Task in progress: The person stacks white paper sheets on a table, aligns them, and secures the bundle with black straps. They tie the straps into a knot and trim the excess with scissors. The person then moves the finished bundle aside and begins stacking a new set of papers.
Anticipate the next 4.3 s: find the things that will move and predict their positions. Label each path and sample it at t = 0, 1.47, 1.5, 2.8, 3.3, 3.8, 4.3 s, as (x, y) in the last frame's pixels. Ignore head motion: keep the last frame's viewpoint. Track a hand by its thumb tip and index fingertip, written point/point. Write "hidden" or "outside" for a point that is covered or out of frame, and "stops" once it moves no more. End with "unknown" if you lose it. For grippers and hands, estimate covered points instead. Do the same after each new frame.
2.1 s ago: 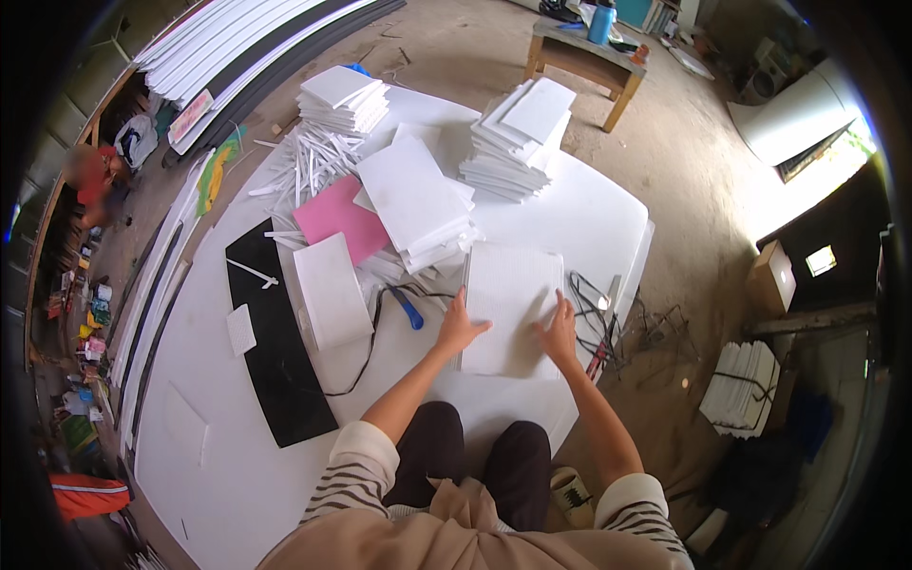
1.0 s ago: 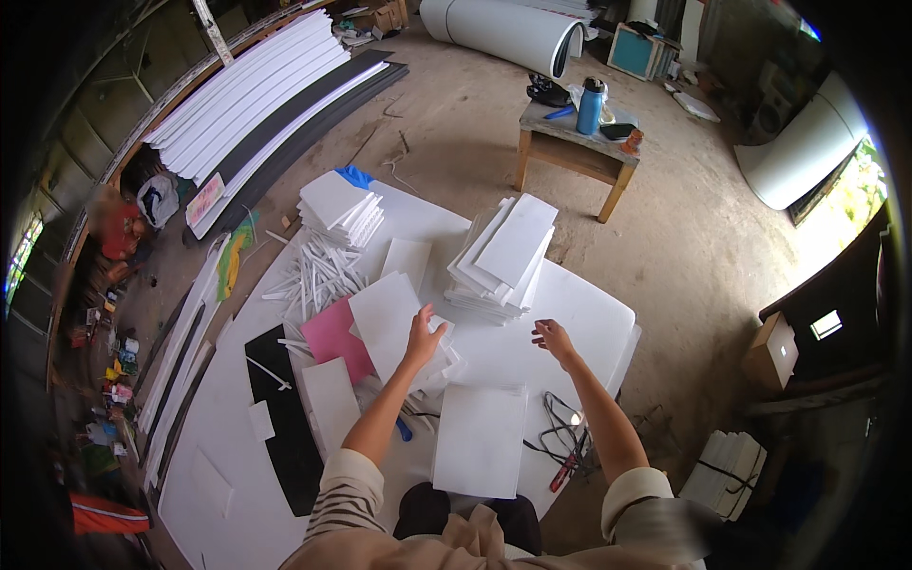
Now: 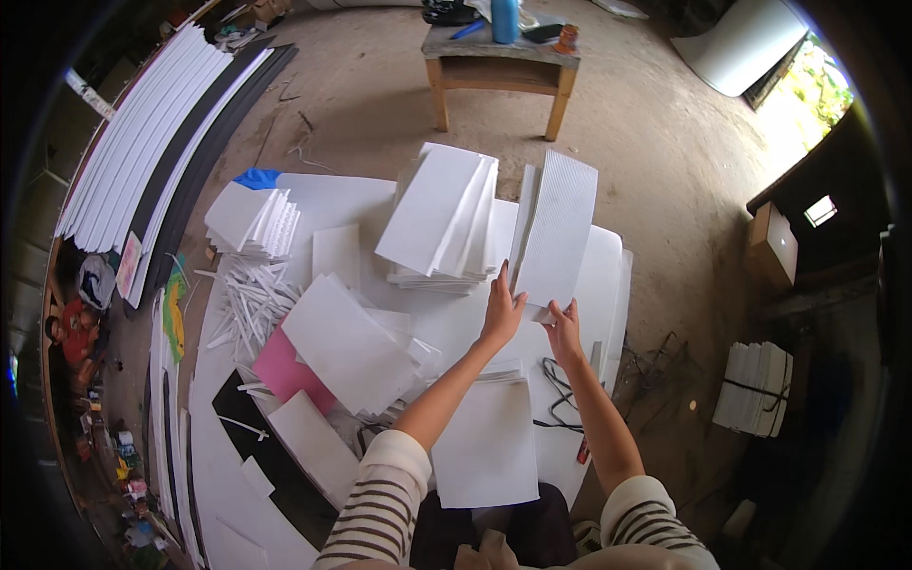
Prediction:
narrow white sheets: (554, 232) (472, 230) (482, 230) (581, 287) (581, 287) hidden hidden
wide white sheet: (430, 208) (430, 208) (430, 208) (450, 210) (552, 251) (583, 296) (588, 293)
left hand: (525, 293)/(502, 265) (462, 271)/(442, 260) (472, 276)/(452, 261) (421, 253)/(393, 238) (513, 307)/(501, 275) (525, 312)/(526, 291) (395, 241)/(377, 222)
right hand: (551, 301)/(555, 293) (504, 258)/(510, 253) (514, 264)/(520, 257) (469, 254)/(487, 243) (571, 301)/(580, 291) (595, 325)/(614, 317) (476, 251)/(494, 235)

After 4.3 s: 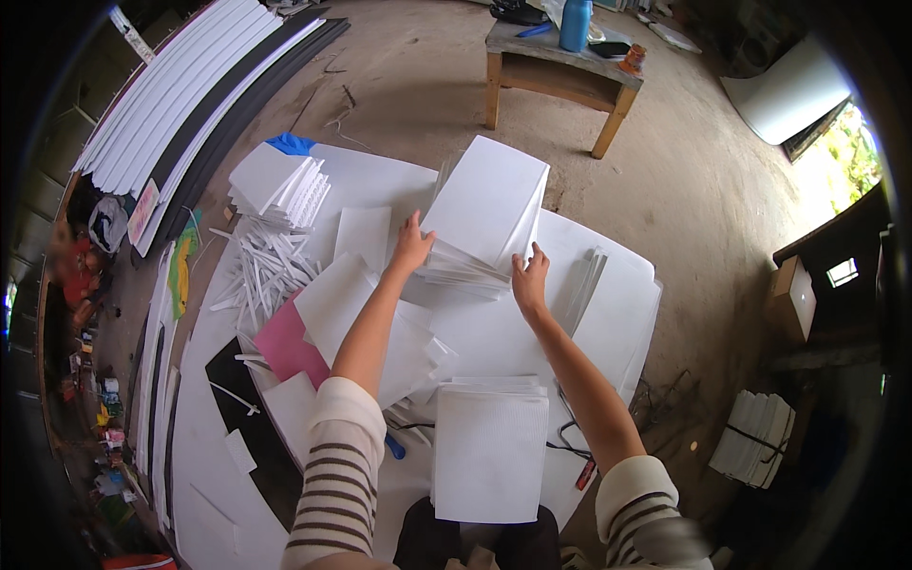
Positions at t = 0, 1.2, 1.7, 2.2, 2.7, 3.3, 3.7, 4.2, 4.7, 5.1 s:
small batch of white sheets: (484, 202) (547, 318) (498, 420) (494, 433) (495, 444) (491, 453) (491, 453) (491, 453) (491, 453) hidden
small batch of white sheets: hidden (483, 250) (483, 250) (483, 250) (483, 250) (483, 250) (483, 225) (476, 227) (466, 425) (474, 528)
left hand: (434, 232)/(418, 209) (481, 386)/(456, 348) (458, 457)/(440, 435) (465, 447)/(436, 421) (477, 452)/(445, 427) (450, 377)/(445, 364) (457, 276)/(440, 249) (454, 265)/(430, 248) (439, 402)/(420, 361) (457, 486)/(437, 451)
right hand: (517, 258)/(537, 245) (600, 355)/(595, 355) (540, 459)/(548, 450) (529, 448)/(554, 428) (520, 445)/(550, 426) (520, 384)/(527, 369) (523, 269)/(524, 268) (508, 266)/(507, 268) (538, 434)/(536, 417) (536, 487)/(559, 461)

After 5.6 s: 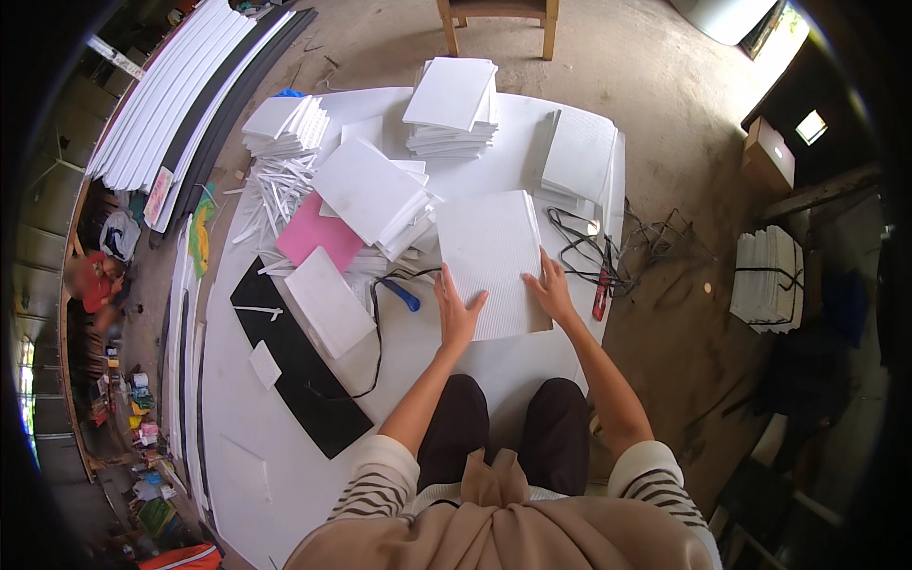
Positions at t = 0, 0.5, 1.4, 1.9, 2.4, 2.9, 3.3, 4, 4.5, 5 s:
thick stack of white sheets: (494, 268) (483, 261) (465, 268) (475, 268) (475, 267) (480, 267) stops
left hand: (485, 295)/(441, 268) (480, 283)/(448, 245) (424, 280)/(410, 268) (429, 283)/(415, 274) (482, 288)/(424, 259) (480, 284)/(431, 251) (479, 284)/(432, 250) unknown
right hand: (526, 278)/(544, 251) (543, 259)/(532, 263) (523, 271)/(535, 263) (527, 267)/(535, 248) (523, 268)/(530, 247) (539, 268)/(545, 254) (539, 264)/(545, 255) (526, 268)/(548, 251) (518, 269)/(544, 242) (515, 269)/(524, 249)

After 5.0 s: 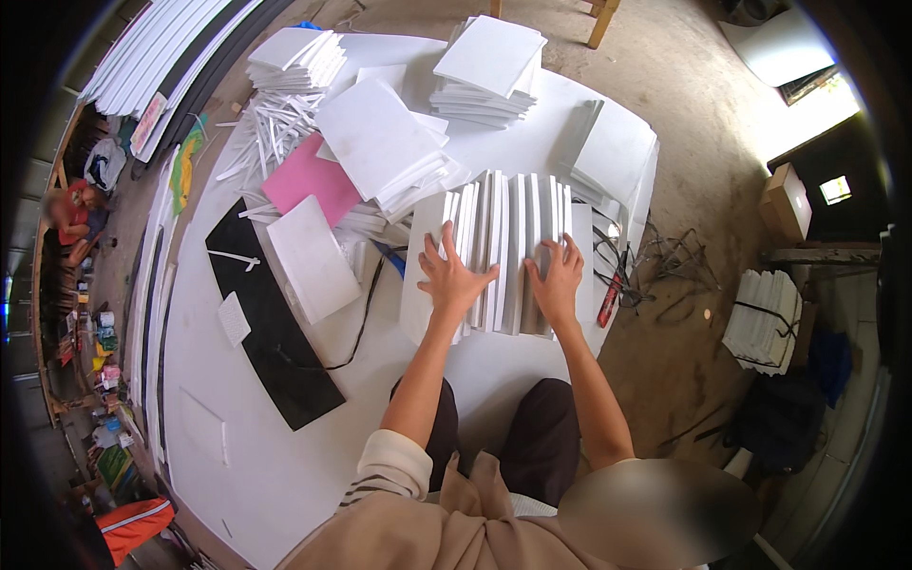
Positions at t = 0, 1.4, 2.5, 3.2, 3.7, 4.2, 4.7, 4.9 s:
thick stack of white sheets: (499, 256) (493, 257) (486, 261) (486, 261) (485, 261) (486, 262) (479, 265) (475, 265)
left hand: (494, 272)/(448, 227) (495, 278)/(448, 230) (477, 279)/(446, 230) (464, 275)/(424, 231) (460, 274)/(420, 234) (448, 275)/(414, 239) (430, 267)/(405, 239) (428, 265)/(405, 239)
right hand: (534, 264)/(548, 244) (504, 258)/(516, 250) (504, 276)/(497, 265) (498, 273)/(474, 263) (493, 276)/(472, 262) (487, 280)/(484, 276) (481, 276)/(452, 265) (479, 276)/(456, 265)

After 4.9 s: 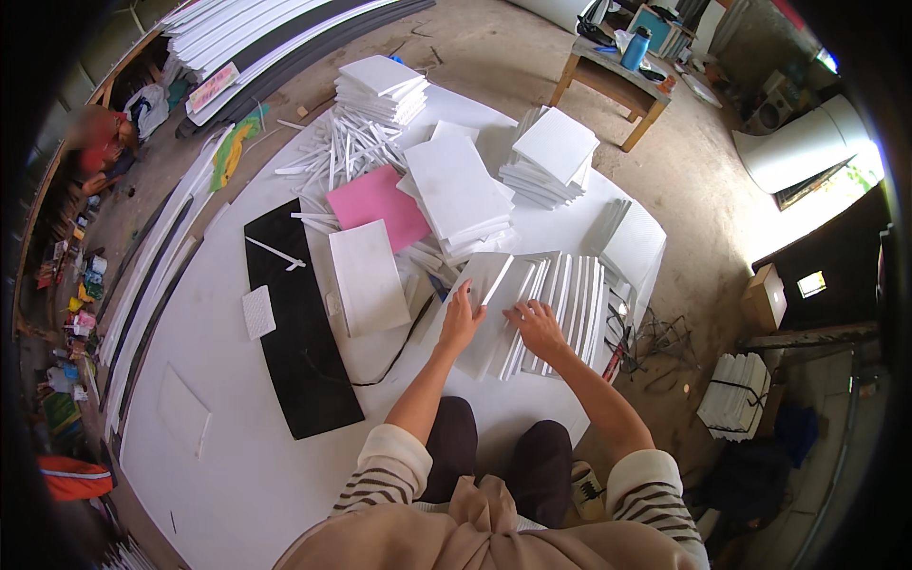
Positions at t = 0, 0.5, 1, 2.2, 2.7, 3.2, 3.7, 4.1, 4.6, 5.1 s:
thick stack of white sheets: (524, 315) (528, 316) (530, 322) (537, 323) (532, 329) (540, 323) (537, 325) (542, 331) (540, 351) (540, 351)
left hand: (484, 308)/(470, 281) (475, 309)/(463, 291) (476, 318)/(450, 309) (495, 304)/(491, 313) (532, 309)/(505, 304) (493, 292)/(471, 293) (492, 290)/(499, 296) (497, 304)/(497, 303) (505, 179)/(503, 177) (527, 161)/(513, 149)
right hand: (526, 325)/(509, 312) (513, 308)/(515, 301) (572, 303)/(579, 288) (590, 328)/(605, 319) (580, 335)/(571, 331) (601, 323)/(590, 323) (597, 323)/(590, 321) (599, 319)/(573, 325) (650, 235)/(639, 241) (567, 183)/(571, 198)

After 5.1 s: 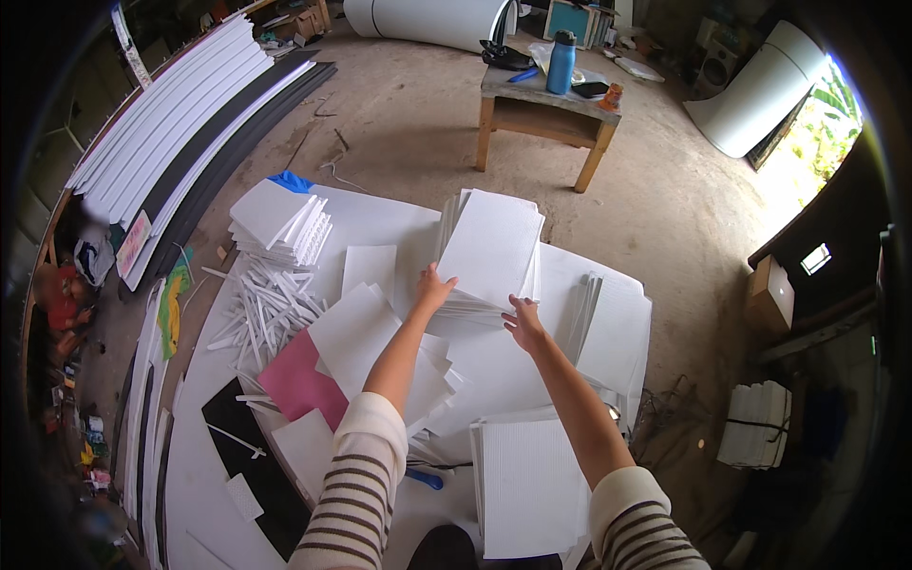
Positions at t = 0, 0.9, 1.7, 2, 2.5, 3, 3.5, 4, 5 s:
small batch of white sheets: (490, 249) (539, 435) (526, 484) (526, 484) (526, 484) (526, 484) hidden hidden hidden
small batch of white sheets: hidden (500, 249) (500, 249) (490, 246) (509, 290) (534, 467) (531, 465) (531, 493) (531, 493)
small batch of white sheets: hidden hidden hidden hidden hidden (506, 293) (506, 293) (506, 293) (549, 489)
left hand: (455, 276)/(435, 261) (518, 471)/(482, 440) (461, 312)/(434, 287) (464, 294)/(442, 272) (464, 333)/(460, 317) (498, 506)/(469, 472) (501, 517)/(477, 494) (482, 350)/(459, 328) (503, 495)/(469, 458)
right hand: (510, 293)/(522, 300) (580, 434)/(594, 413) (548, 317)/(555, 303) (515, 299)/(527, 289) (561, 332)/(552, 325) (580, 468)/(584, 444) (568, 475)/(584, 452) (562, 344)/(569, 329) (596, 456)/(602, 429)

